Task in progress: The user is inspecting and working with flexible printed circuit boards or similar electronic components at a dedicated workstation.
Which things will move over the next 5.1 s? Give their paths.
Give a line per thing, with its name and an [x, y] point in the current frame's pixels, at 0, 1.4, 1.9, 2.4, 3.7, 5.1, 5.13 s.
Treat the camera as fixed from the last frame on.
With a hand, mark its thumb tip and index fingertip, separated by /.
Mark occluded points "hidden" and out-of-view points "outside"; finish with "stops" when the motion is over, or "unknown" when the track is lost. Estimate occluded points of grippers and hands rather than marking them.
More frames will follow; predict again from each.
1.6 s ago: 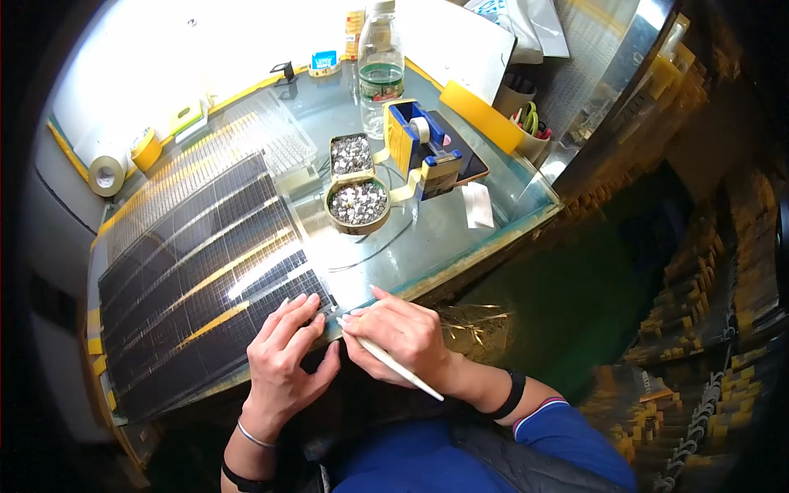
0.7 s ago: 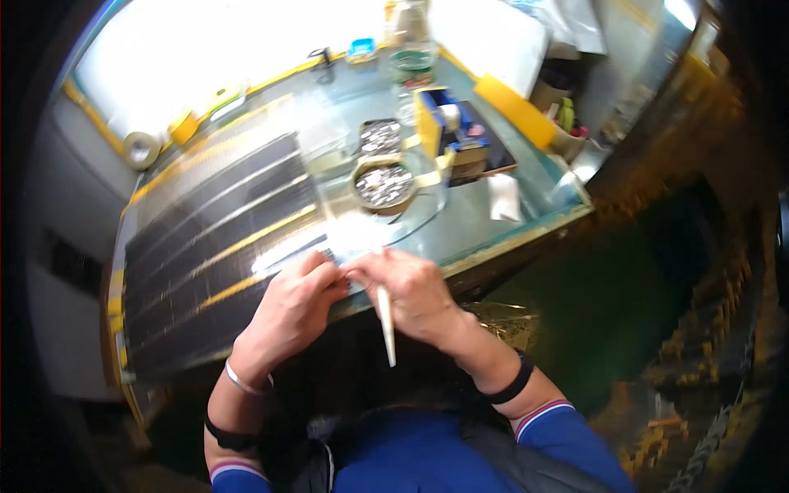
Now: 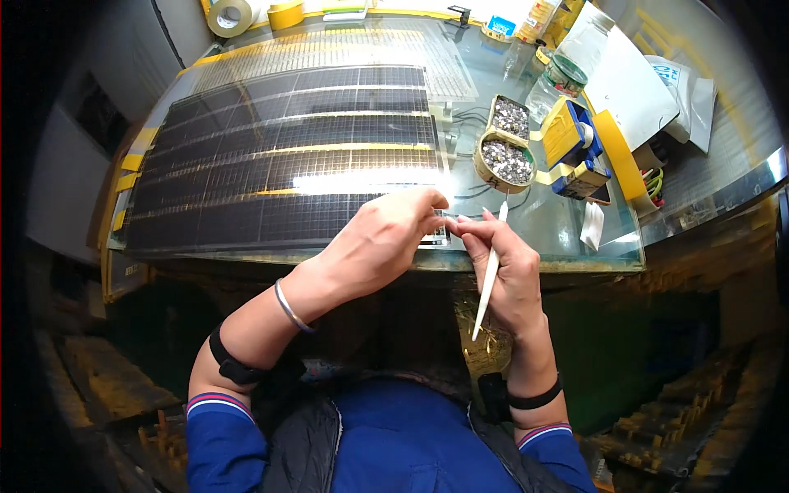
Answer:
white craft knife: [491, 269] [495, 279] [501, 268] [518, 256] [617, 318] [512, 243] [513, 243]
left hand: [436, 225]/[436, 211] [431, 262]/[425, 256] [436, 259]/[428, 252] [464, 240]/[471, 231] [419, 221]/[405, 215] [497, 148]/[494, 140] [498, 147]/[494, 137]
right hand: [463, 235]/[464, 227] [462, 240]/[483, 257] [474, 238]/[489, 247] [498, 228]/[506, 235] [624, 290]/[626, 297] [497, 212]/[503, 208] [497, 212]/[503, 208]

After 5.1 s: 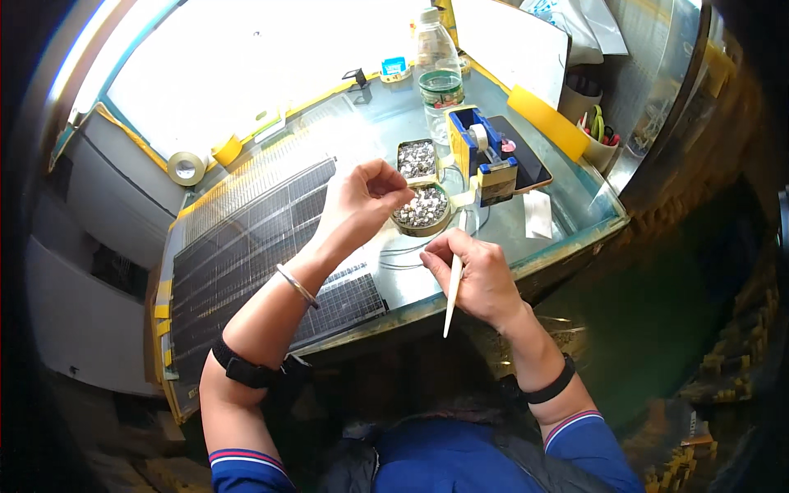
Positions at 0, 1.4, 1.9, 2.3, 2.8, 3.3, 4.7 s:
white craft knife: [455, 276] [444, 278] [367, 311] [449, 291] [428, 309] [422, 354] [428, 317]
dark grid-patterned circuit film sheet: [265, 265] [234, 320] [248, 347] [272, 224] [283, 242] stops
left hand: [408, 197]/[401, 191] [257, 405]/[256, 397] [297, 462]/[307, 455] [250, 387]/[259, 377] [361, 361]/[346, 322] [365, 350]/[354, 322] [361, 331]/[351, 321]
right hand: [426, 257]/[432, 250] [402, 258]/[404, 241] [335, 288]/[326, 276] [407, 258]/[415, 237] [390, 292]/[400, 248] [401, 342]/[386, 336] [382, 299]/[384, 295]

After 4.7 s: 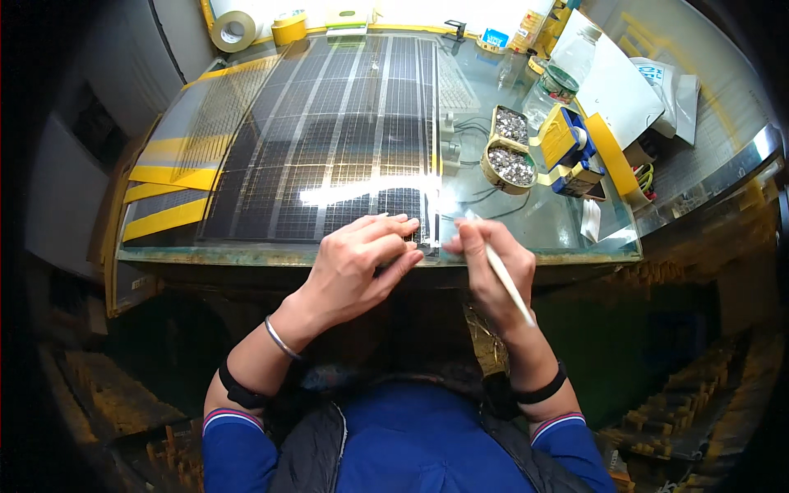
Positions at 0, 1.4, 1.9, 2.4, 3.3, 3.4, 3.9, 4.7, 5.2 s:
white craft knife: [499, 269] [476, 266] [466, 270] [485, 256] [621, 303] [608, 292] [575, 277] [524, 240] [541, 252]
left hand: [415, 262]/[408, 247] [415, 269]/[419, 247] [424, 274]/[418, 253] [423, 273]/[418, 253] [399, 240]/[403, 228] [391, 241]/[394, 231] [395, 240]/[401, 235] [508, 145]/[505, 138] [417, 245]/[437, 212]
right hand: [456, 236]/[460, 232] [436, 248]/[442, 235] [438, 244]/[456, 258] [462, 227]/[479, 236] [624, 281]/[627, 289] [615, 271]/[618, 278] [561, 241]/[570, 240] [499, 216]/[507, 212] [529, 208]/[514, 198]

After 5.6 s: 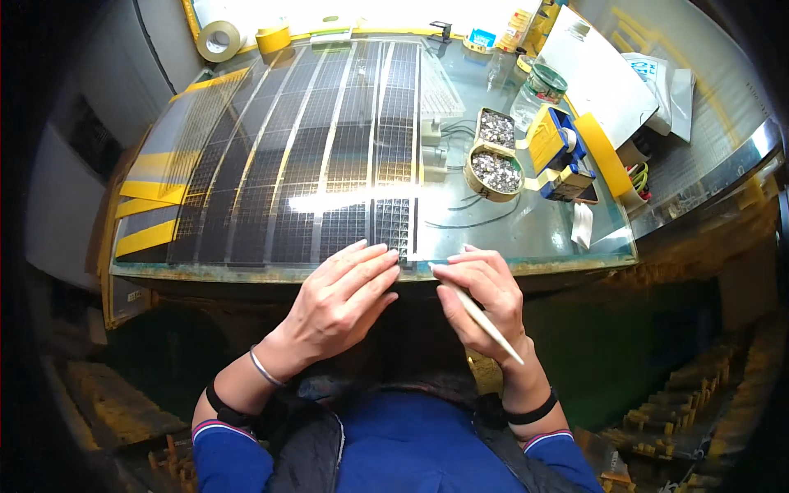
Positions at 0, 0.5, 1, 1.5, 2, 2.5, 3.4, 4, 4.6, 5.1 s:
white craft knife: [473, 311] [468, 314] [449, 327] [484, 305] [462, 271] [457, 273] [463, 272] [473, 267] [464, 262] [474, 266]
left hand: [386, 299]/[397, 268] [394, 293]/[408, 267] [403, 295]/[411, 273] [404, 279]/[404, 266] [409, 256]/[410, 249] [404, 253]/[408, 242] [407, 288]/[408, 263] [413, 287]/[407, 265] [417, 254]/[415, 246] [409, 251]/[411, 243]
right hand: [446, 285]/[441, 268] [441, 293]/[435, 279] [431, 298]/[427, 285] [451, 260]/[450, 256] [421, 267]/[434, 231] [416, 268]/[433, 234] [425, 255]/[434, 247] [446, 239]/[462, 252] [450, 243]/[457, 246] [457, 244]/[470, 251]

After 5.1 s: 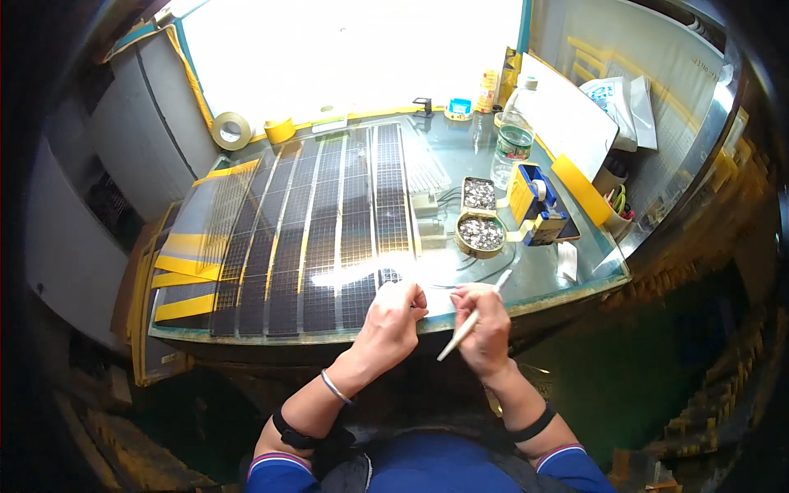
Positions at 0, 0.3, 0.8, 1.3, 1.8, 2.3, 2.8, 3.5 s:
white craft knife: [475, 316] [610, 318] [608, 318] [557, 311] [501, 286] [501, 292] [454, 327] [452, 322]
dark grid-patterned circuit film sheet: [320, 228] [320, 228] [320, 228] [320, 228] [320, 228] [320, 228] [320, 228] [259, 248]
left hand: [419, 311]/[419, 304] [412, 311]/[417, 308] [400, 298]/[394, 294] [395, 298]/[380, 293] [443, 245]/[442, 237] [451, 226]/[453, 216] [257, 348]/[259, 358] [188, 351]/[190, 341]
right hand: [458, 299]/[469, 304] [602, 290]/[607, 297] [608, 297]/[612, 304] [536, 286]/[544, 284] [472, 277]/[477, 269] [474, 278]/[480, 271] [428, 340]/[427, 308] [424, 309]/[426, 297]

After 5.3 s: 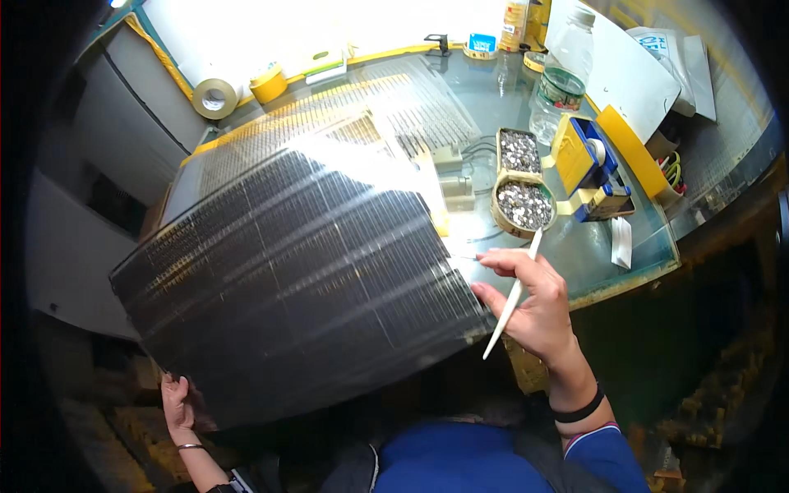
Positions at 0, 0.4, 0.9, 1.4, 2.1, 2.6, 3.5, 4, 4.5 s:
white craft knife: [515, 292] [513, 294] [515, 292] [516, 291] [600, 266] [565, 238] stops
dark grid-patterned circuit film sheet: [302, 290] [308, 281] [318, 279] [217, 263] [238, 239] [245, 254] [269, 184] [325, 129] [324, 128]
left hand: [183, 379]/[175, 363] [186, 379]/[177, 363] [183, 374]/[175, 359] [231, 373]/[224, 370] [159, 350]/[170, 347] [188, 347]/[197, 339] [327, 180]/[361, 191] [286, 245]/[299, 179] [289, 203]/[308, 156]
right hand: [479, 288]/[489, 263] [476, 297]/[485, 276] [476, 302]/[486, 282] [481, 274]/[489, 259] [563, 232]/[574, 221] [528, 254]/[554, 223] [461, 270]/[462, 250] [459, 283]/[461, 261] [462, 284]/[464, 265]

